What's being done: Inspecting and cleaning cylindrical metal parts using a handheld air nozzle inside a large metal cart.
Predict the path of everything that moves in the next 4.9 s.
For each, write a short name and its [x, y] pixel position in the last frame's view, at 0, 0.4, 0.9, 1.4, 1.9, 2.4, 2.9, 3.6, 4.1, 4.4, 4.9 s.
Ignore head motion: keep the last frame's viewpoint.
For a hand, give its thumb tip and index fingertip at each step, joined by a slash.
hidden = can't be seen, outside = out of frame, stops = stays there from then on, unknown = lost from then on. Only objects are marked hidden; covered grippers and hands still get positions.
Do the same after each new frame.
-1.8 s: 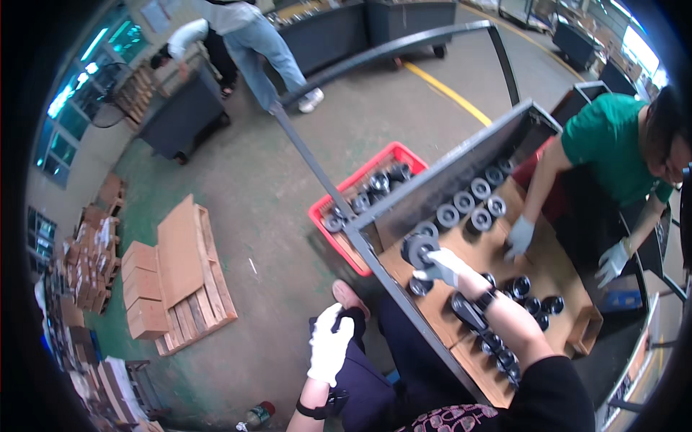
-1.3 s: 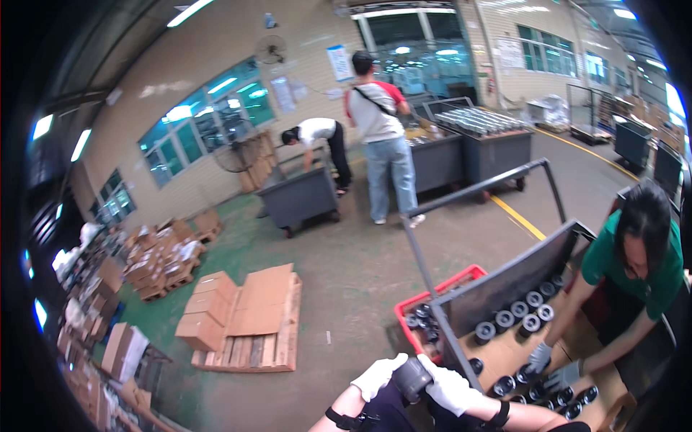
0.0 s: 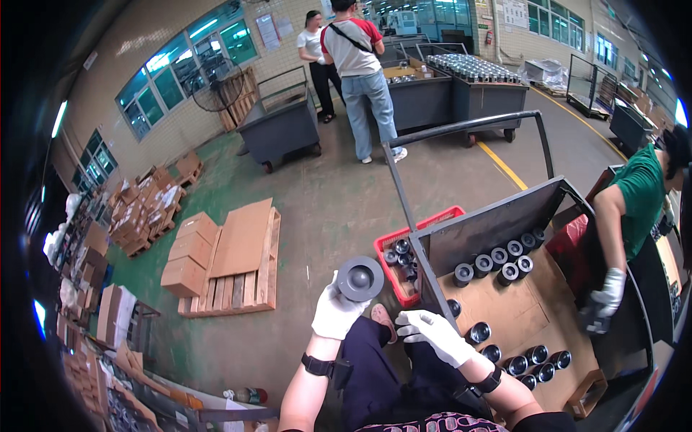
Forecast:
gray metal piston: [359, 279] [384, 298] [412, 303] [388, 321] [426, 325] [475, 285] [507, 298] [473, 302] stops
gray metal piston: [463, 273] [463, 273] [463, 273] [463, 273] [463, 273] [463, 273] [463, 273] [504, 272] [467, 278] [431, 292] [364, 303]
left hand: [349, 279]/[354, 271] [353, 279]/[374, 274] [382, 298]/[393, 287] [382, 307]/[401, 293] [433, 343]/[407, 293] [470, 302]/[471, 254] [454, 280]/[457, 271] [480, 277]/[486, 270] [447, 279]/[449, 266] [416, 272]/[422, 274] [371, 313]/[371, 307]
right hand: [411, 319]/[400, 315] [399, 314]/[372, 322] [424, 306]/[408, 295] [404, 334]/[407, 298] [443, 297]/[419, 291] [472, 286]/[469, 272] [481, 306]/[478, 308] [492, 286]/[493, 275] [469, 288]/[466, 283] [453, 304]/[450, 269] [406, 335]/[406, 313]

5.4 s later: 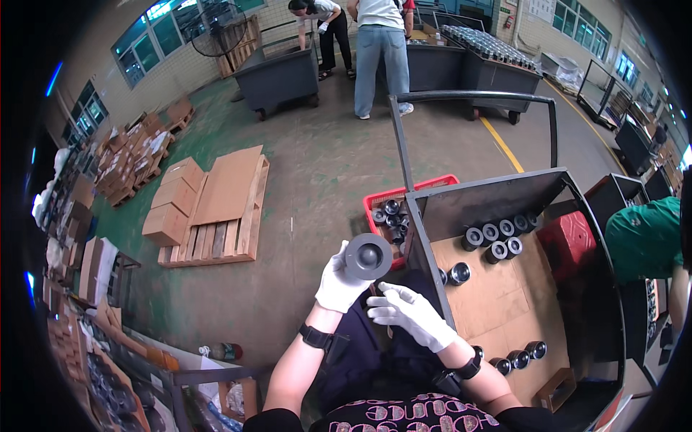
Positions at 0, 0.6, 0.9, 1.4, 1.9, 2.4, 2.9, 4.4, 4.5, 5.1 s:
gray metal piston: [368, 257] [412, 270] [410, 267] [437, 283] [414, 282] hidden hidden [300, 303] [310, 303] [404, 311]
thin metal blade: hidden hidden hidden hidden [596, 389] [596, 389] [583, 397] hidden hidden hidden
small open cardboard box: [556, 389] [556, 389] [556, 389] [556, 389] [556, 389] [561, 389] [532, 411] [522, 416] stops
left hand: [349, 253]/[363, 244] [374, 252]/[396, 252] [373, 276]/[377, 257] [379, 257]/[389, 248] [394, 276]/[402, 261] [414, 286]/[420, 261] [414, 268]/[418, 243] [297, 280]/[301, 266] [297, 281]/[306, 271] [367, 285]/[371, 295]
right hand: [391, 294]/[379, 286] [420, 285]/[401, 270] [419, 279]/[401, 268] [421, 304]/[397, 296] [549, 430]/[545, 429] [537, 403]/[543, 398] [498, 423]/[499, 423] [493, 421]/[493, 423] [492, 421]/[492, 424] [543, 427]/outside

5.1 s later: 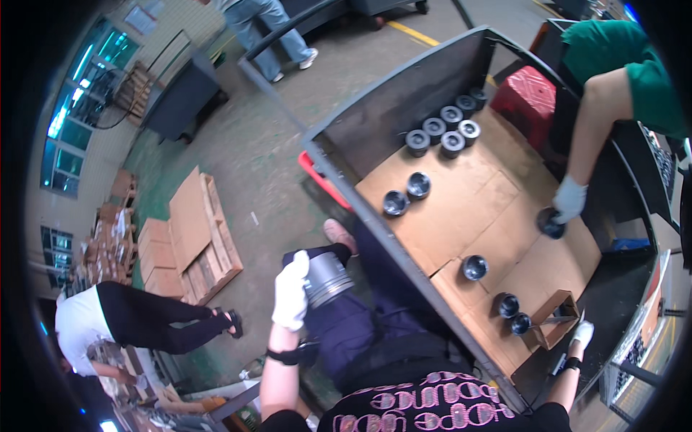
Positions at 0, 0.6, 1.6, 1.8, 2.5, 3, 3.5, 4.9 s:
gray metal piston: [324, 279] [279, 305] [290, 294] [281, 284] [289, 270] [254, 276] [275, 256] [430, 148]
thin metal blade: hidden [301, 324] [497, 284] [579, 322] hidden hidden hidden hidden
left hand: [294, 262]/[306, 268] [295, 279]/[302, 285] [262, 278]/[267, 263] [269, 273]/[265, 256] [272, 246]/[298, 240] [279, 256]/[289, 235] [301, 257]/[309, 241] [374, 184]/[369, 172]
right hand: [584, 312]/[581, 319] [383, 317]/[362, 308] [499, 276]/[499, 263] [555, 315]/[556, 315] [374, 247]/[342, 275] [328, 249]/[313, 236] [325, 260]/[363, 197] [445, 163]/[439, 167]

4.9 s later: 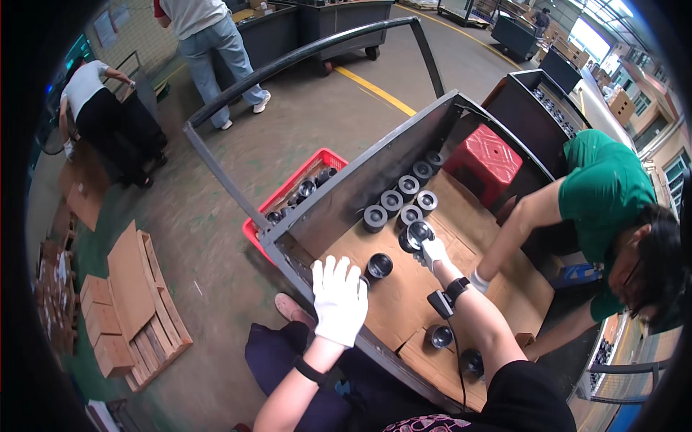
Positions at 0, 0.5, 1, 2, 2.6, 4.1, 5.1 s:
gray metal piston: [416, 237] [396, 247] [407, 247] stops
gray metal piston: [410, 215] [410, 215] [435, 217] [308, 398] [318, 396] [321, 369] [288, 389]
thin metal blade: hidden hidden hidden hidden hidden [535, 355] [512, 356]
left hand: [363, 282]/[357, 269] [356, 291]/[356, 279] [364, 288]/[365, 278] [281, 352]/[295, 344] [272, 363]/[297, 347] [303, 356]/[332, 343] [320, 388]/[308, 362]
right hand: [420, 239]/[414, 242] [411, 242]/[415, 250] [429, 222]/[426, 227] [349, 370]/[343, 338] [337, 385]/[311, 369] [504, 316]/[510, 307] [502, 360]/[501, 364]

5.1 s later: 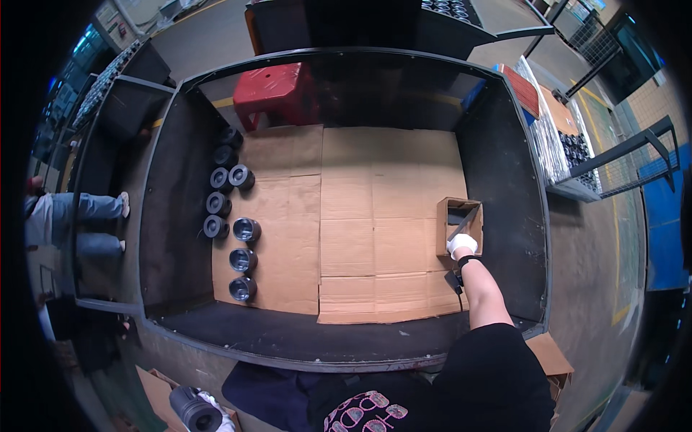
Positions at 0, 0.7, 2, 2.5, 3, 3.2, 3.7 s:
gray metal piston: [196, 410] [225, 389] [224, 398] [225, 399] [222, 406] [213, 408] [208, 388]
thin metal blade: [462, 226] hidden [236, 397] [240, 402] [354, 225] hidden hidden
left hand: [201, 401]/[188, 386] [207, 406]/[214, 388] [217, 398]/[205, 392] [219, 399]/[206, 392] [205, 408]/[210, 384] [201, 402]/[209, 377] [197, 393]/[195, 371]
right hand: [449, 240]/[455, 242] [463, 211]/[463, 215] [239, 396]/[224, 396] [239, 400]/[236, 402] [364, 229]/[365, 226] [454, 216]/[459, 214] [319, 235]/[321, 226]

